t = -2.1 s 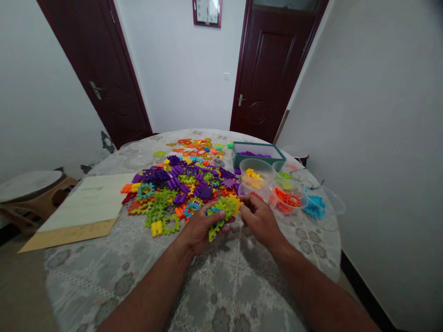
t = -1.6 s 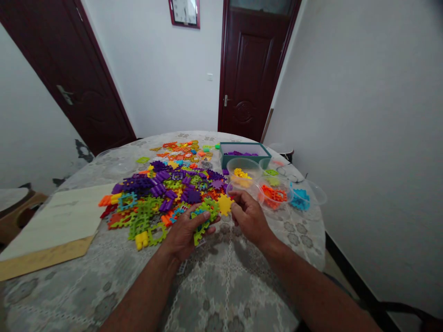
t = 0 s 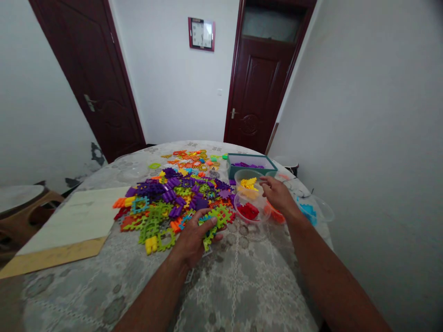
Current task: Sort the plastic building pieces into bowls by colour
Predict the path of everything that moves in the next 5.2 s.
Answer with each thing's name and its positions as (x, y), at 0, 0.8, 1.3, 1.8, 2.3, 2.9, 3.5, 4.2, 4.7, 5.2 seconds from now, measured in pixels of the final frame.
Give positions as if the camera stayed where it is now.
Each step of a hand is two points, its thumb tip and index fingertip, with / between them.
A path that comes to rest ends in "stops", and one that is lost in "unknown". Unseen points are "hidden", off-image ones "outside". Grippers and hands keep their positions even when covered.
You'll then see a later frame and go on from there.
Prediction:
green lattice piece: (221, 216) (227, 217) (235, 209) (235, 210) (260, 198) hidden hidden hidden hidden hidden
solid green toothed piece: hidden hidden (214, 219) (214, 219) (222, 221) (229, 229) (253, 220) hidden hidden hidden
blue square frame piece: (207, 220) (210, 224) (210, 224) (210, 224) (214, 225) (219, 232) (215, 230) (223, 230) (230, 233) (247, 215)
green toothed frame piece: (209, 238) (211, 242) (208, 237) (205, 239) (208, 240) (214, 247) (211, 246) (215, 246) (216, 251) (216, 232)
left hand: (220, 217)/(212, 211) (224, 221)/(218, 213) (215, 216)/(211, 212) (212, 223)/(209, 212) (221, 222)/(216, 213) (226, 226)/(223, 223) (223, 225)/(221, 223) (223, 221)/(223, 228) (229, 224)/(231, 231) (221, 236)/(222, 210)
right hand: (263, 185)/(258, 179) (233, 223)/(228, 216) (242, 214)/(239, 204) (242, 215)/(239, 205) (268, 201)/(262, 193) (263, 204)/(257, 200) (259, 217)/(252, 211) (294, 191)/(289, 187) (235, 230)/(229, 226) (254, 213)/(247, 207)

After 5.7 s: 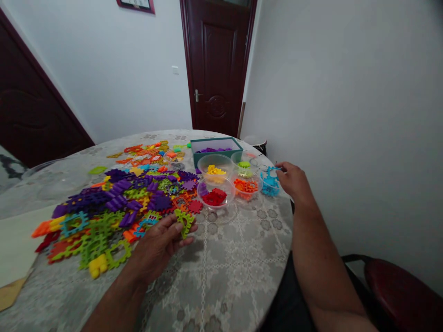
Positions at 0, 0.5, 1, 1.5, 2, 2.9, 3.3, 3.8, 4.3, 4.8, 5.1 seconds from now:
green toothed frame piece: (183, 221) (184, 218) (190, 223) (192, 221) (232, 176) hidden hidden hidden hidden hidden hidden
left hand: (187, 225)/(184, 219) (183, 220)/(180, 220) (186, 222)/(185, 230) (187, 226)/(184, 224) (181, 224)/(179, 228) (176, 231)/(161, 210) (174, 233)/(154, 212) (172, 233)/(152, 211) (176, 235)/(168, 214) (171, 226)/(168, 213) (172, 229)/(169, 213)
right hand: (279, 171)/(275, 166) (282, 168)/(274, 163) (202, 214)/(197, 208) (198, 225)/(193, 224) (238, 175)/(237, 175) (183, 242)/(175, 226) (167, 210)/(166, 200) (161, 213)/(168, 207) (174, 216)/(170, 213) (170, 214)/(169, 209) unknown

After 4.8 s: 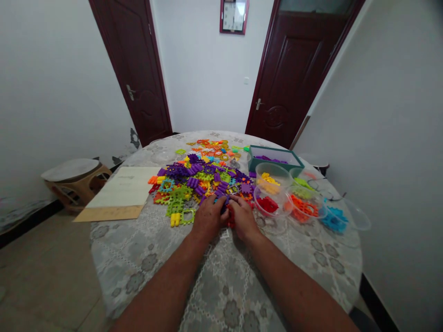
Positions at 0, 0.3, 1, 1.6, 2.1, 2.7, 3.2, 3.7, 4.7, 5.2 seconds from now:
red toothed piece: hidden hidden hidden (221, 188) (231, 192) (273, 184) hidden hidden hidden hidden
red lattice piece: hidden hidden hidden hidden (223, 194) (227, 190) (232, 196) (268, 185) hidden hidden
orange square frame piece: hidden hidden hidden (210, 197) (211, 199) (212, 198) (220, 203) (219, 201) (227, 193) (301, 201)
purple toothed square piece: hidden hidden hidden hidden hidden hidden (226, 188) (227, 189) (229, 187) (233, 195)
grey and white window piece: hidden hidden hidden (218, 206) (220, 209) (221, 211) (226, 216) (225, 216) (226, 212) (228, 216)
orange ribbed block: hidden hidden hidden (213, 218) (214, 221) (215, 223) (219, 228) (219, 227) (221, 227) (221, 231)
orange ribbed block: hidden hidden hidden (208, 216) (208, 218) (210, 220) (214, 224) (214, 223) (216, 222) (216, 227)
left hand: (227, 210)/(226, 199) (227, 213)/(227, 199) (220, 210)/(225, 196) (217, 193)/(210, 185) (220, 196)/(220, 191) (221, 197)/(220, 191) (228, 202)/(227, 191) (226, 200)/(228, 196) (230, 201)/(225, 191) (231, 203)/(227, 195)

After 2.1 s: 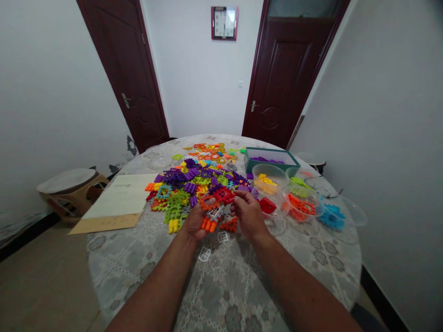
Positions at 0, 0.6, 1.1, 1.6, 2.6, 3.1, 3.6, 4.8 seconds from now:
red toothed piece: (228, 196) (268, 185) hidden hidden hidden hidden hidden hidden
red lattice piece: (219, 197) (223, 194) (229, 199) (263, 186) hidden hidden hidden hidden
orange square frame piece: (208, 203) (209, 203) (217, 207) (216, 205) (223, 197) (297, 200) hidden hidden
purple toothed square piece: hidden hidden (221, 192) (223, 193) (224, 190) (229, 198) (233, 200) (260, 156)
grey and white window piece: (217, 213) (218, 215) (223, 219) (222, 220) (223, 216) (225, 220) (227, 223) (224, 218)
orange ribbed block: (211, 226) (213, 227) (217, 233) (217, 231) (218, 231) (219, 235) (220, 238) (218, 232)
orange ribbed block: (206, 223) (207, 225) (211, 229) (211, 228) (213, 227) (214, 231) (215, 233) (213, 229)
left hand: (216, 200)/(217, 195) (218, 201)/(216, 195) (224, 205)/(223, 195) (222, 204)/(225, 199) (227, 204)/(222, 195) (227, 207)/(224, 198) (231, 210)/(228, 200) (227, 206)/(226, 203)
right hand: (233, 198)/(233, 194) (271, 185)/(265, 179) (236, 197)/(234, 191) (263, 187)/(261, 181) (236, 198)/(231, 197) (312, 185)/(310, 181) (255, 192)/(251, 187) (266, 161)/(266, 158)

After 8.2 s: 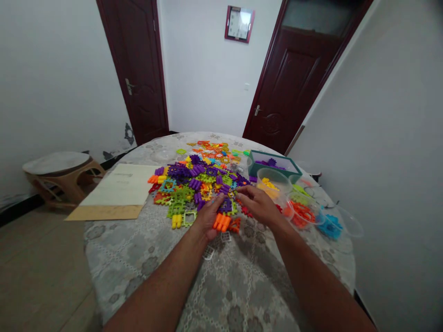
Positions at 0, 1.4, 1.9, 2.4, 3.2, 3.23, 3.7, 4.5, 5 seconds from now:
purple toothed piece: (226, 205) (275, 162) hidden hidden hidden hidden hidden hidden hidden
green and white window piece: (233, 209) (236, 208) (249, 196) (309, 181) hidden hidden hidden hidden hidden
orange ribbed block: (224, 223) (227, 227) (225, 224) (224, 224) (225, 225) (226, 223) (272, 200) hidden hidden
orange ribbed block: (218, 221) (221, 224) (219, 221) (219, 221) (220, 226) (221, 224) (228, 220) (236, 222) (245, 217)
small blue toothed piece: hidden (218, 206) hidden hidden (221, 211) (222, 212) (221, 211) (225, 210) (230, 216)
left hand: (226, 194)/(228, 198) (234, 206)/(230, 201) (231, 202)/(229, 200) (228, 201)/(228, 200) (226, 198)/(232, 205) (227, 199)/(233, 205) (229, 201)/(233, 203) (234, 223)/(238, 200) (234, 213)/(243, 204)
right hand: (238, 196)/(235, 193) (259, 182)/(256, 181) (256, 199)/(253, 190) (319, 182)/(317, 174) (228, 233)/(222, 223) (229, 231)/(222, 223) (278, 201)/(272, 195) (288, 208)/(282, 200) (246, 224)/(242, 213)

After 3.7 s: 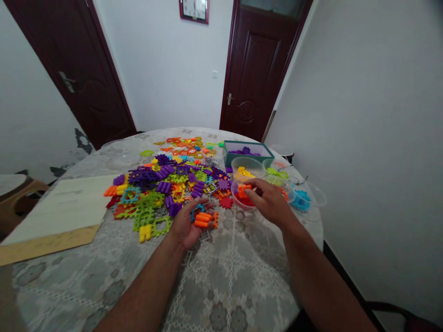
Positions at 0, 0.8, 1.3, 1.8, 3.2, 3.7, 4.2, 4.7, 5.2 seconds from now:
orange ribbed block: (203, 220) (211, 221) (219, 213) (283, 184) hidden hidden hidden hidden hidden
small blue toothed piece: (199, 210) (202, 208) (208, 214) (210, 210) (304, 195) hidden hidden hidden hidden
bunch of green and yellow pieces: (150, 214) (150, 214) (150, 214) (150, 214) (150, 214) (150, 214) (143, 227) (154, 217) (164, 219)
left hand: (202, 200)/(206, 201) (208, 223)/(211, 197) (206, 213)/(216, 201) (216, 207)/(214, 194) (221, 214)/(222, 200) (216, 216)/(220, 205) (176, 199)/(162, 185) (146, 202)/(128, 198) (166, 215)/(150, 208)
right hand: (249, 191)/(244, 186) (258, 196)/(252, 189) (220, 220)/(216, 210) (281, 185)/(280, 180) (323, 182)/(317, 177) (232, 217)/(224, 216) (223, 229)/(218, 229) (223, 233)/(216, 233) (221, 231)/(214, 232)

